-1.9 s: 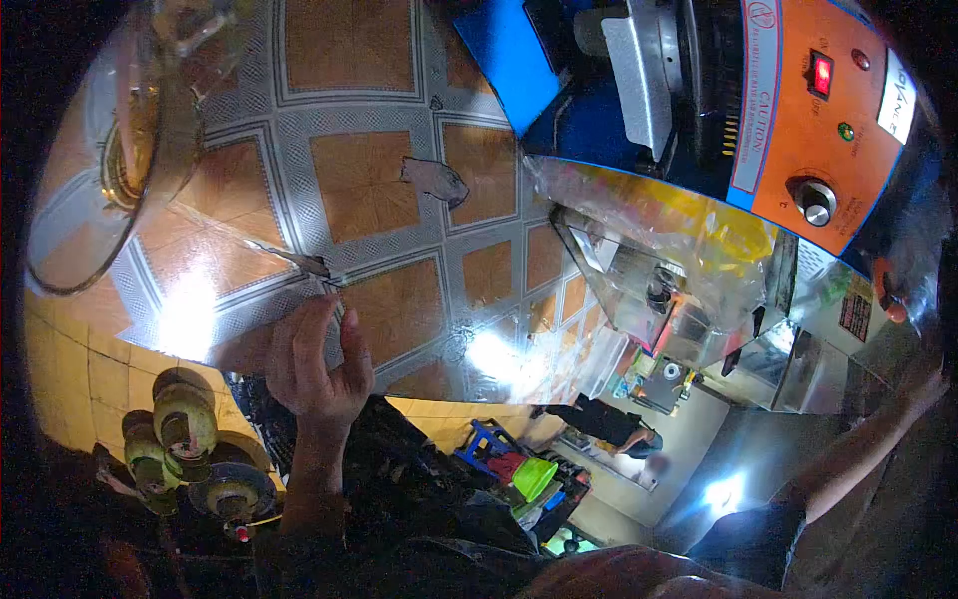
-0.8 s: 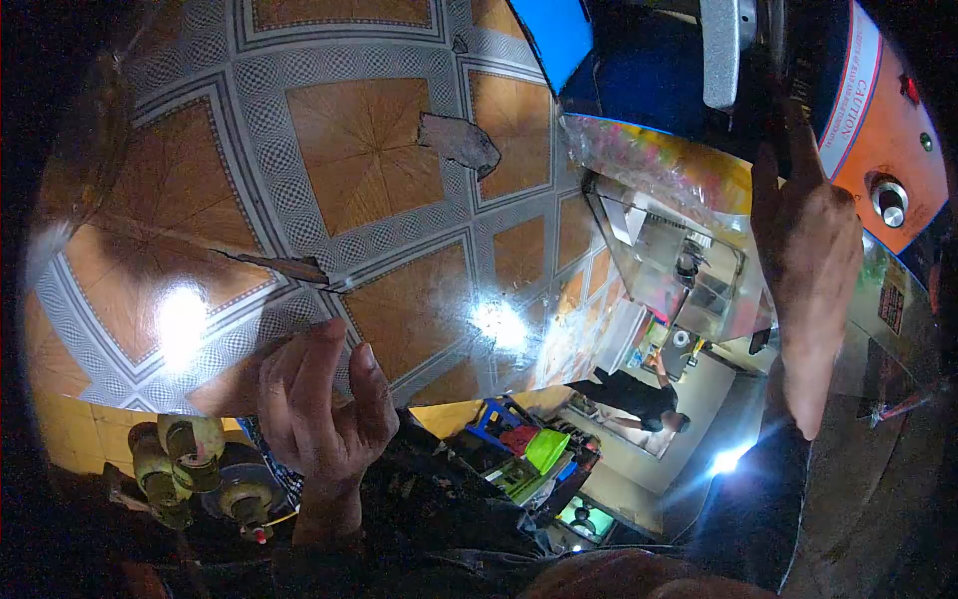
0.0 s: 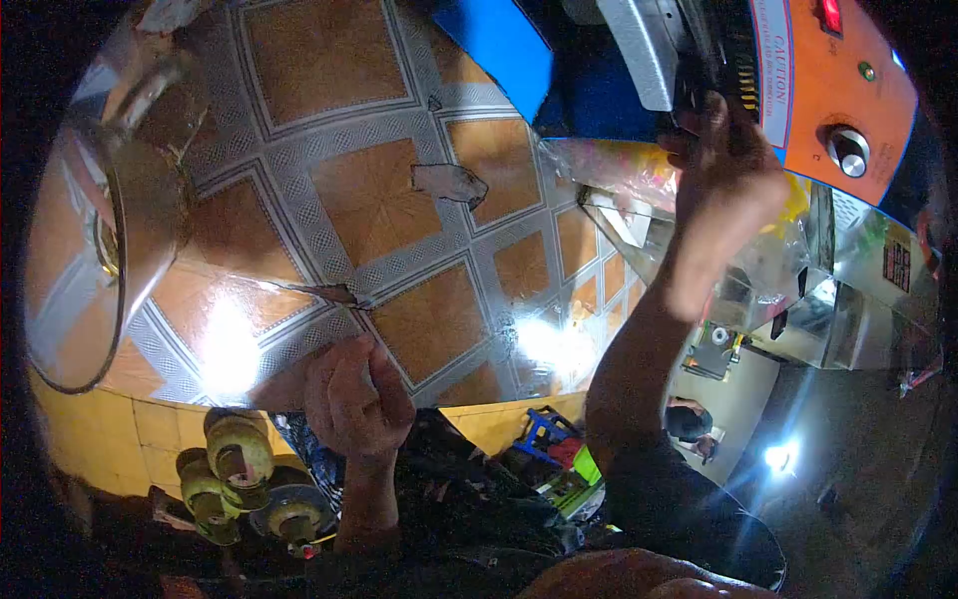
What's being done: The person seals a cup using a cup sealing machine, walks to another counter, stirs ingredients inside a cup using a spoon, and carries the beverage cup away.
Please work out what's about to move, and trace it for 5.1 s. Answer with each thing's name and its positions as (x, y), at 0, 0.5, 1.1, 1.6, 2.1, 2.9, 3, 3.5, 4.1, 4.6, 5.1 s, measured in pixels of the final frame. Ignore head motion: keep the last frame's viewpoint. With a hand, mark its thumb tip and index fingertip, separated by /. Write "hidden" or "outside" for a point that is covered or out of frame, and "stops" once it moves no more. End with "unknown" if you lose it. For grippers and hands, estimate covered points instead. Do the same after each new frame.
right hand: (715, 97)/(707, 99) (711, 90)/(714, 92) (709, 85)/(713, 98) (694, 102)/(708, 104) (736, 140)/(726, 104) (728, 129)/(717, 93) (730, 128)/(719, 90) (714, 133)/(707, 95) (703, 108)/(716, 77) (694, 120)/(713, 103) (691, 117)/(703, 99)

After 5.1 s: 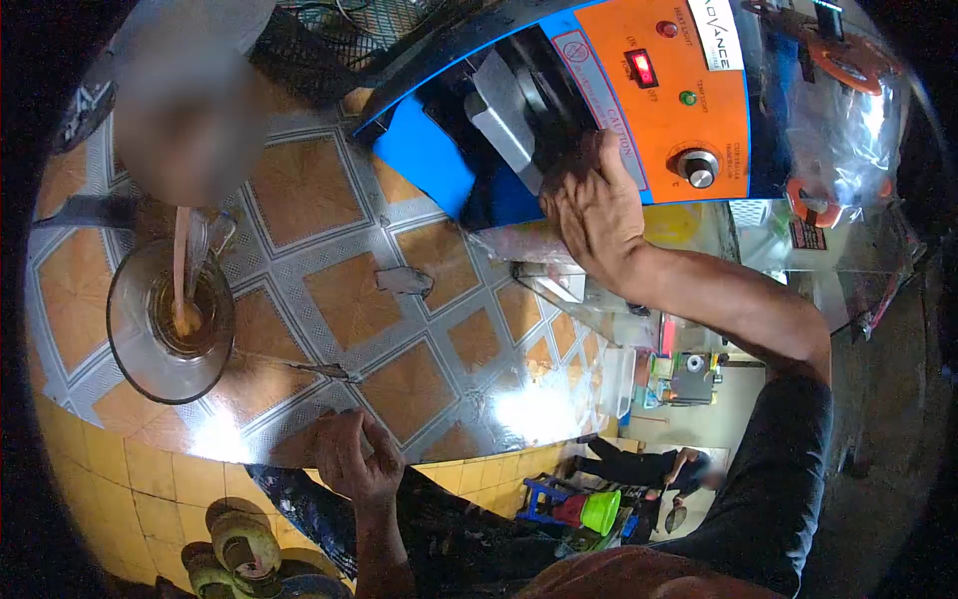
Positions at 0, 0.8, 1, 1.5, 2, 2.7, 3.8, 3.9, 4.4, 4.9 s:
roll of clear sealing film with orange ends: (841, 132) (841, 132) (841, 132) (841, 132) (841, 132) (841, 132) (827, 139) (839, 135) (838, 126) (867, 129)
left hand: (364, 413)/(357, 407) (360, 413)/(356, 410) (362, 414)/(355, 408) (365, 413)/(355, 408) (541, 127)/(535, 113) (557, 137)/(543, 96) (388, 419)/(385, 393) (382, 413)/(376, 388) (380, 403)/(373, 381) (373, 404)/(370, 381)
right hand: (571, 191)/(580, 172) (572, 201)/(579, 180) (570, 203)/(583, 175) (581, 200)/(582, 171) (576, 202)/(576, 171) (584, 199)/(577, 171) (885, 173)/(907, 158) (876, 154)/(896, 137) (863, 154)/(878, 130) (882, 159)/(891, 118)

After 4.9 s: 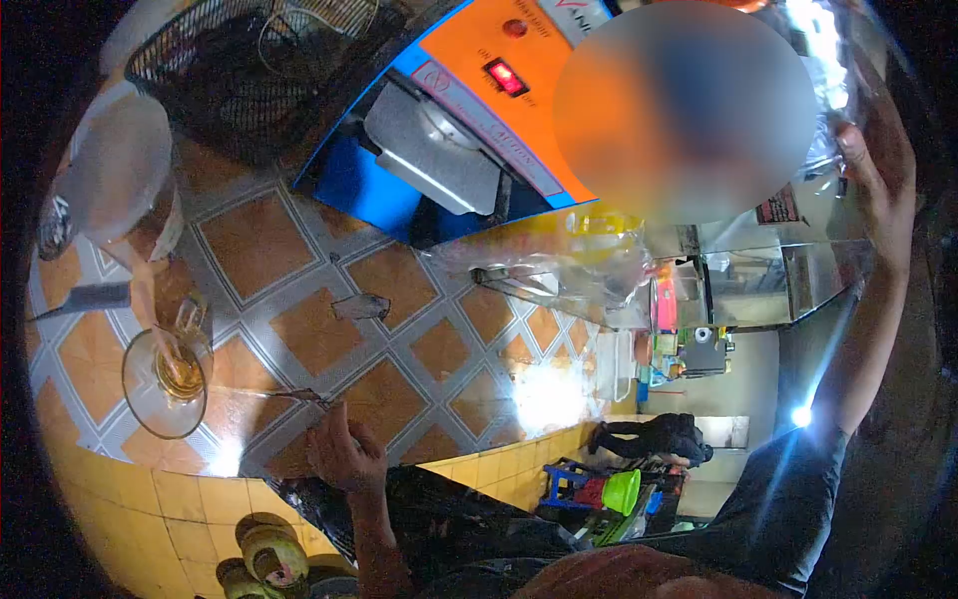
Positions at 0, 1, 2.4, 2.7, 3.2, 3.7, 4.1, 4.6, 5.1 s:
roll of clear sealing film with orange ends: (820, 75) (761, 74) (776, 84) (780, 88) (798, 101) (757, 92) (754, 77) (772, 53) (771, 71)
right hand: (842, 111)/(853, 57) (752, 98)/(793, 5) unknown

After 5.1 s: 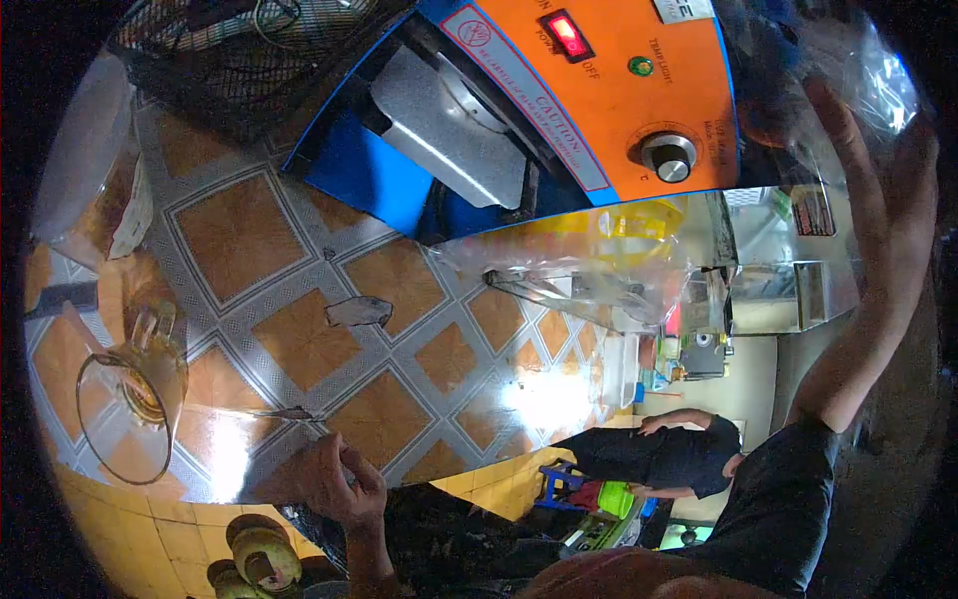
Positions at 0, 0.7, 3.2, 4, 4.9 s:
sealer lever with black grip: hidden hidden (878, 196) (848, 314) (856, 312)
right hand: (828, 111)/(839, 74) (811, 111)/(874, 87) (901, 200)/(894, 200) (853, 383)/(844, 365) (869, 384)/(846, 360)

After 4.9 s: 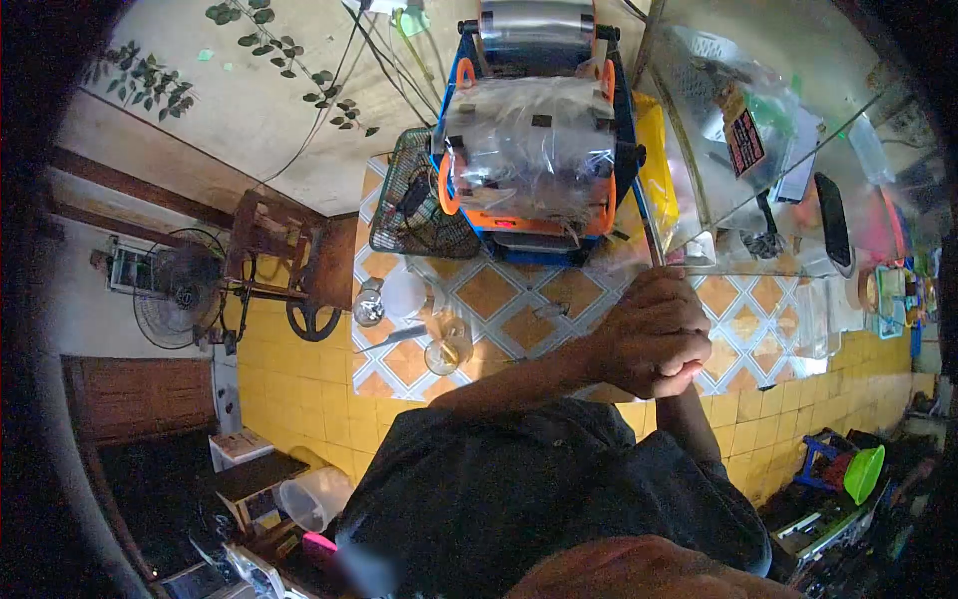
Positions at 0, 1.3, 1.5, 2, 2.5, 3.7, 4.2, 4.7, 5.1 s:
clear plastic cup of yellow drink: hidden hidden hidden hidden hidden (532, 271) (516, 274) stops
metal sliding cup tray of the sealer: (534, 244) (534, 244) (534, 244) (534, 244) (533, 243) (502, 306) (475, 315) stops
sealer lever with black grip: (659, 270) (682, 242) (673, 231) (699, 73) (650, 18) hidden hidden hidden outside
left hand: (694, 354)/(698, 348) (442, 121)/(440, 115) (446, 128)/(438, 113) (433, 151)/(423, 137) (519, 243)/(531, 236) (528, 340)/(529, 333) (530, 346)/(512, 319) (504, 332)/(498, 323) (528, 264)/(525, 253)
right hand: (659, 331)/(645, 311) (695, 289)/(683, 291) (709, 276)/(679, 268) outside/(713, 8) outside (542, 316)/(544, 278) (532, 273)/(522, 245) (536, 251)/(527, 234) (528, 235)/(523, 226)

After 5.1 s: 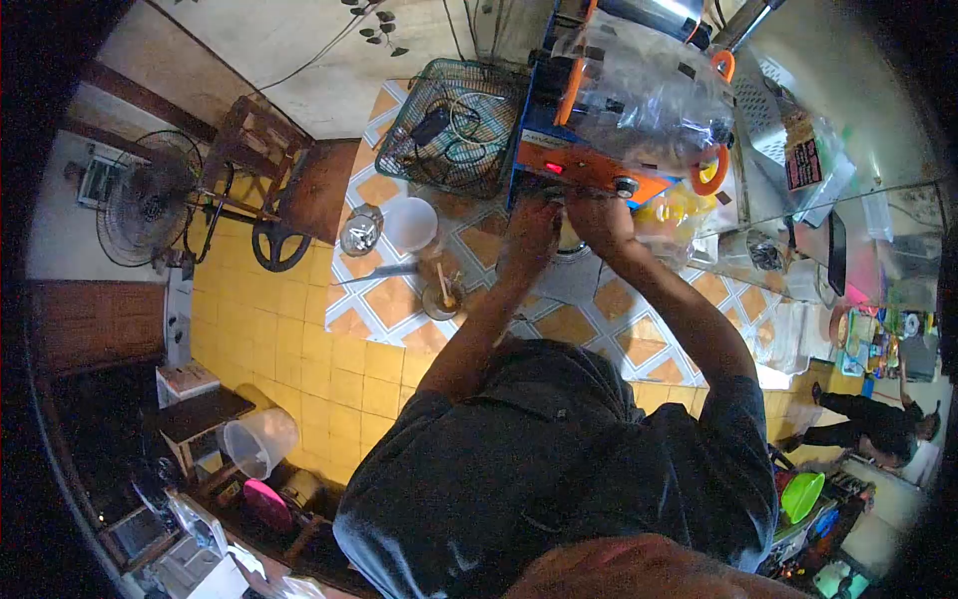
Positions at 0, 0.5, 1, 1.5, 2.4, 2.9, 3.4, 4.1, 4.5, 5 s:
clear plastic cup of yellow drink: (567, 232) (558, 222) (558, 222) (562, 218) (680, 386) (759, 485) (813, 528) (845, 507) (867, 483) (882, 461)
metal sliding cup tray of the sealer: (566, 261) (566, 261) (566, 261) (566, 261) (603, 235) (572, 196) (829, 502) hidden hidden hidden
left hand: (559, 218)/(558, 205) (553, 237)/(555, 226) (529, 268)/(523, 253) (555, 239)/(550, 222) (551, 223)/(570, 228) (545, 188)/(556, 196) (777, 490)/(791, 474) (826, 512)/(841, 494) (851, 488)/(862, 474) (869, 465)/(876, 459)
right hand: (573, 187)/(570, 177) (584, 231)/(587, 207) (553, 248)/(565, 204) (552, 242)/(568, 192) (656, 385)/(692, 362) (733, 476)/(764, 470) (798, 515)/(813, 517) (838, 508)/(845, 505) (859, 485)/(864, 480) (879, 459)/(881, 459)

